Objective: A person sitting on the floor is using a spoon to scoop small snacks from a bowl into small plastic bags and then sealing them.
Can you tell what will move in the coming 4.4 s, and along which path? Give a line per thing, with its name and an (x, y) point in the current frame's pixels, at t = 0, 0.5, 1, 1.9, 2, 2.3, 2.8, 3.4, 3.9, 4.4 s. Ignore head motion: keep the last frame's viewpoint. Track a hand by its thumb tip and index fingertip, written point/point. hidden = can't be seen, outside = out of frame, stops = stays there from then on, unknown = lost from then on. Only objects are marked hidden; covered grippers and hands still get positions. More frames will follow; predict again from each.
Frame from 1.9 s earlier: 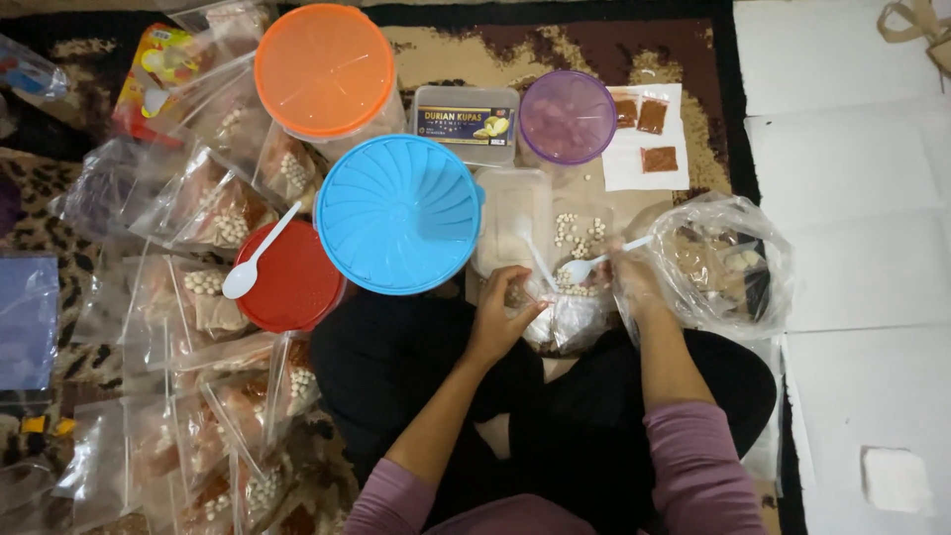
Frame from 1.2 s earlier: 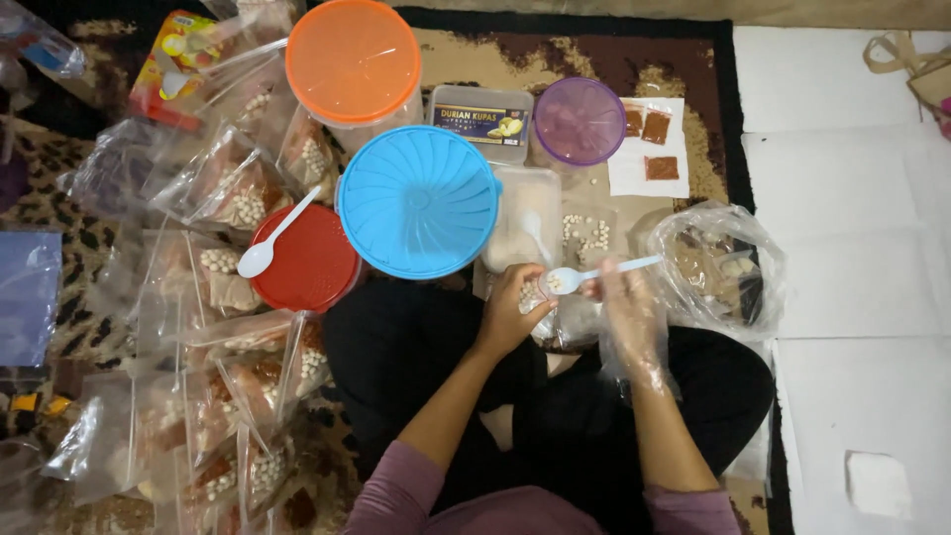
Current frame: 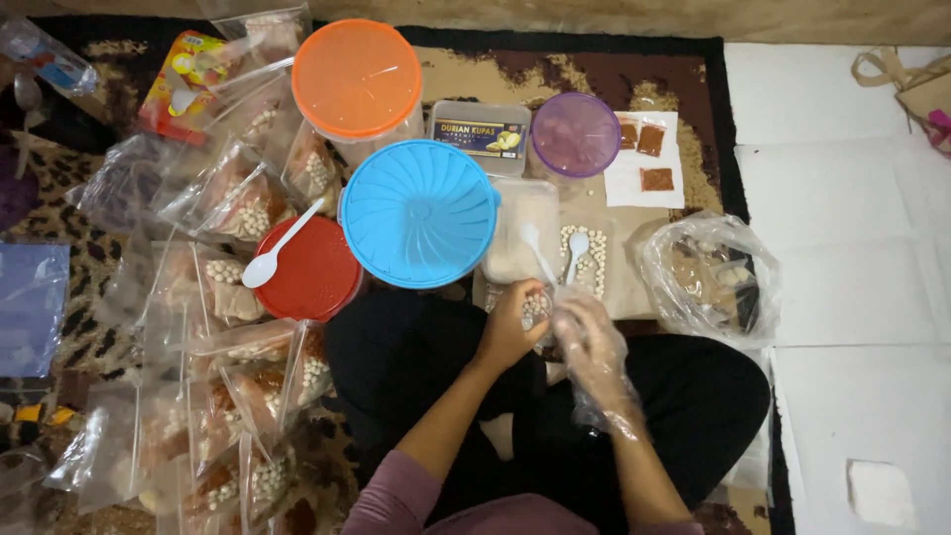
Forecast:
white plastic spoon: (575, 257) (575, 257) (575, 257) (575, 257) (575, 257) (575, 257) (575, 257) (584, 247) (589, 267) (610, 264)
small zip bag of white snack balls: (536, 308) (543, 354) (550, 364) (538, 378) (543, 377) (540, 364) (519, 302) (529, 299) stops
left hand: (550, 321)/(542, 284) (544, 373)/(530, 367) (538, 364)/(538, 361) (565, 393)/(556, 381) (572, 389)/(561, 379) (558, 378)/(552, 353) (528, 312)/(519, 280) (542, 304)/(534, 281) stops
right hand: (556, 320)/(557, 304) (563, 350)/(558, 351) (571, 368)/(570, 371) (560, 383)/(555, 386) (570, 373)/(564, 380) (557, 373)/(558, 373) (592, 276)/(587, 269) (566, 272)/(561, 256) (590, 250)/(579, 261) (625, 239)/(610, 257)

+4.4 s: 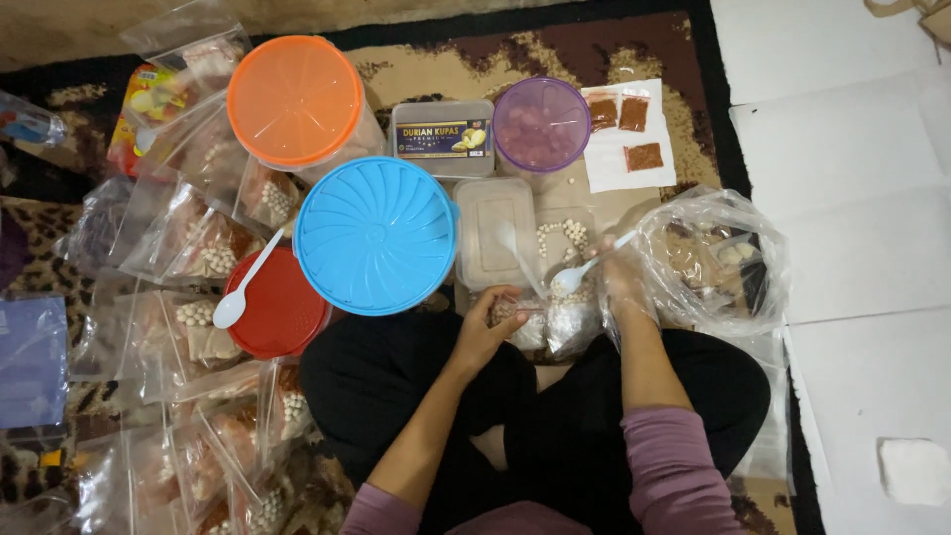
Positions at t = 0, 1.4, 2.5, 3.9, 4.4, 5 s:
white plastic spoon: (591, 263) hidden (601, 252) (558, 280) stops
small zip bag of white snack balls: (510, 309) (512, 308) (512, 308) (521, 348) (517, 383) (522, 407)
left hand: (525, 314)/(516, 291) (542, 315)/(527, 285) (539, 315)/(524, 285) (543, 363)/(531, 312) (530, 382)/(530, 362) (518, 378)/(521, 382)
right hand: (604, 237)/(593, 254) (545, 251)/(541, 239) (624, 242)/(601, 251) (534, 346)/(532, 338) (524, 391)/(523, 390) (530, 405)/(525, 405)

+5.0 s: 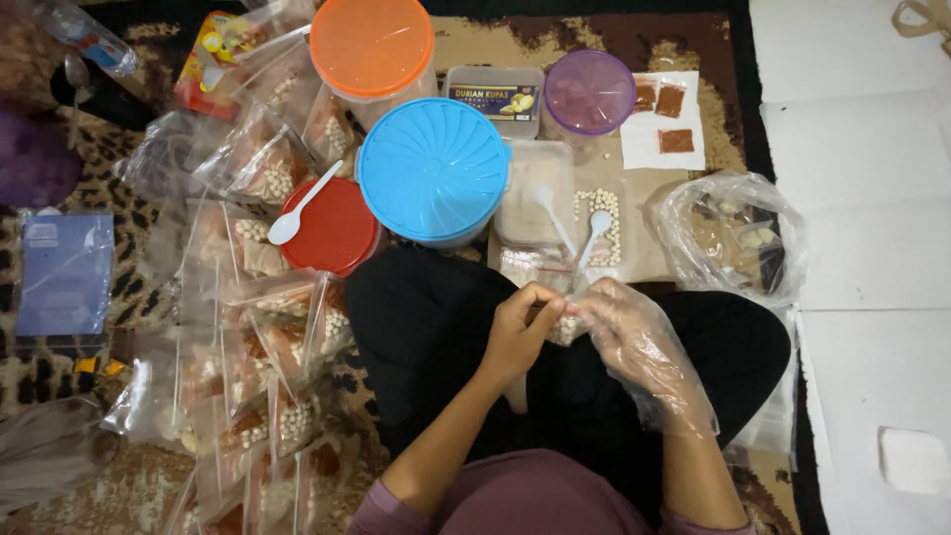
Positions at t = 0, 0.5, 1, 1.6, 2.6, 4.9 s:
small zip bag of white snack balls: (565, 324) (563, 327) (562, 325) (561, 322) (551, 320) (412, 192)
left hand: (561, 302)/(563, 307) (563, 307)/(562, 307) (560, 303)/(561, 302) (558, 301)/(560, 298) (564, 339)/(556, 322) (691, 431)/(693, 417)
right hand: (577, 315)/(570, 319) (564, 311)/(568, 313) (572, 306)/(574, 306) (567, 307)/(572, 308) (570, 311)/(581, 322) (569, 227)/(577, 232)

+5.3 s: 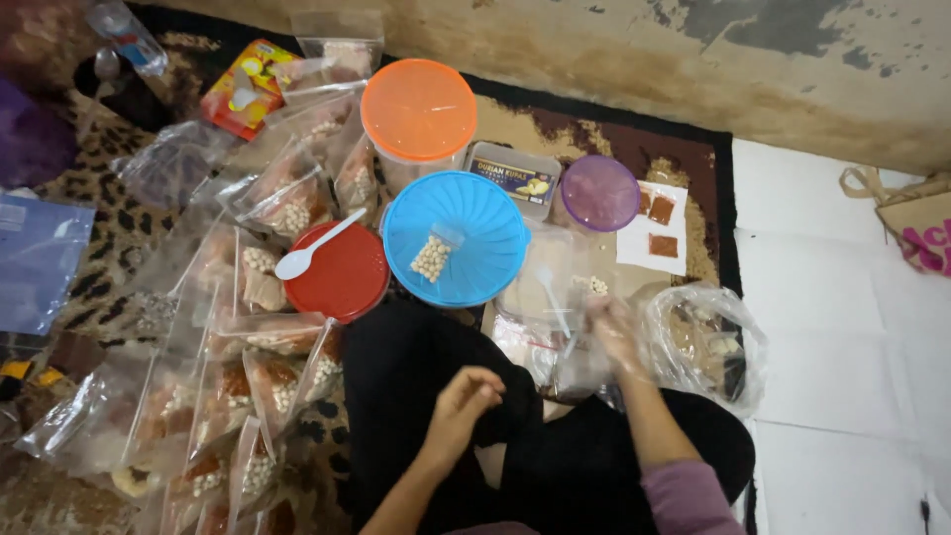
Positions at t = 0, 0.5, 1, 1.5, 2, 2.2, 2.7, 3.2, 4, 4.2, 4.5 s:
left hand: (489, 387)/(497, 382) (514, 334)/(512, 318) (522, 332)/(517, 314) (524, 334)/(518, 316) (532, 360)/(538, 354) (532, 355)/(535, 341) (526, 351)/(533, 330) (533, 350)/(532, 345) (547, 398)/(556, 402) (555, 408)/(559, 406) (556, 412)/(558, 408)
right hand: (589, 305)/(588, 314) (614, 339)/(622, 325) (606, 329)/(623, 307) (615, 326)/(629, 309) (633, 315)/(644, 304) (630, 334)/(636, 322) (623, 331)/(626, 321) (616, 338)/(614, 328) (567, 395)/(572, 407) (569, 404)/(581, 409) (563, 403)/(575, 408)

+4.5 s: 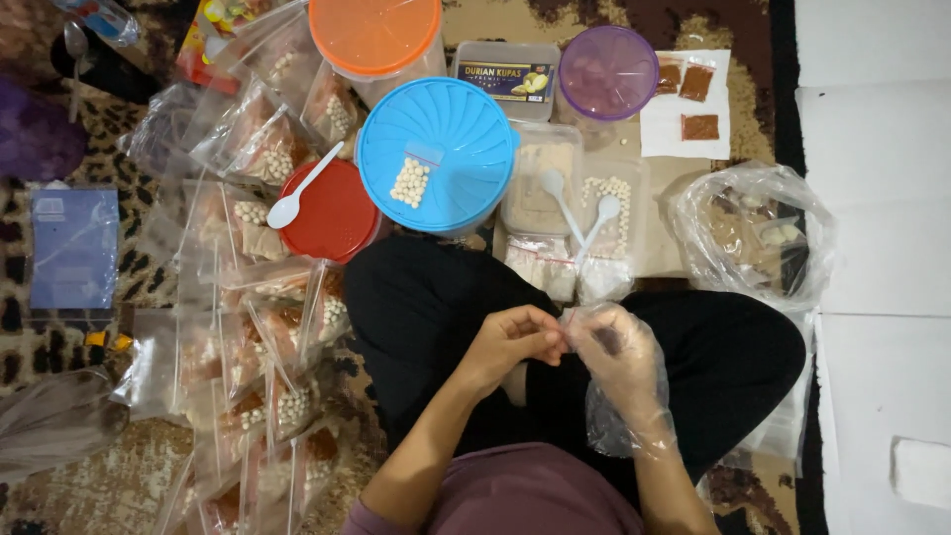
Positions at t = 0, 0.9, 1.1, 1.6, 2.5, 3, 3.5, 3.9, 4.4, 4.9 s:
small clear zip bag: (568, 327) (561, 316) (555, 321) (555, 329) (567, 310) (556, 302) (561, 306) (551, 316) (555, 311) (547, 267)
left hand: (558, 337)/(561, 331) (552, 327)/(554, 323) (553, 329)/(553, 325) (542, 341)/(536, 343) (569, 327)/(581, 294) (533, 299)/(539, 293) (540, 300)/(550, 293) (571, 347)/(560, 287) (568, 335)/(566, 289) (537, 269)/(544, 249)
right hand: (558, 327)/(572, 331) (564, 320)/(598, 307) (555, 324)/(567, 325) (562, 331)/(570, 342) (582, 320)/(588, 336) (579, 302)/(574, 320) (589, 300)/(576, 314) (578, 313)/(574, 330) (569, 307)/(566, 325) (577, 271)/(576, 277)

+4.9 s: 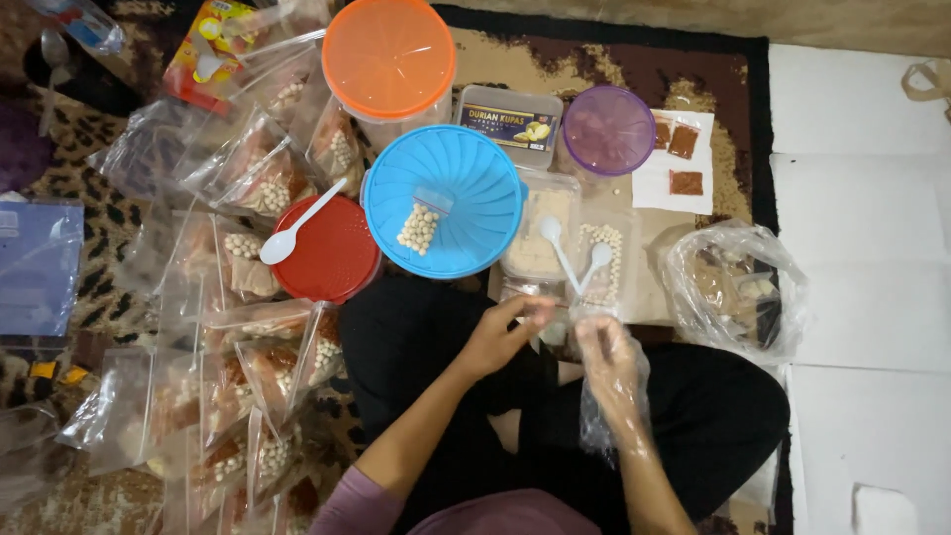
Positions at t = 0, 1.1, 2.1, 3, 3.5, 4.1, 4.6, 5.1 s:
small clear zip bag: (553, 321) (522, 292) (527, 288) (544, 307) (534, 312) (533, 295) (516, 276) (519, 275)
white plastic spoon: (562, 251) (562, 251) (565, 247) (578, 300) (576, 282) (558, 225) (567, 257) (579, 253)
translucent rectangular container lid: (542, 224) (644, 254) (611, 245) stops
left hand: (542, 322)/(550, 302) (510, 283)/(526, 261) (508, 278)/(526, 260) (529, 295)/(555, 281) (526, 291)/(554, 285) (518, 280)/(541, 273) (512, 262)/(520, 252) (531, 268)/(523, 259)
right hand: (583, 327)/(580, 331) (635, 305)/(639, 301) (577, 293)/(579, 284) (600, 289)/(589, 286) (602, 251)/(593, 258) (574, 257)/(569, 248) (580, 286)/(574, 278) (614, 244)/(609, 246)

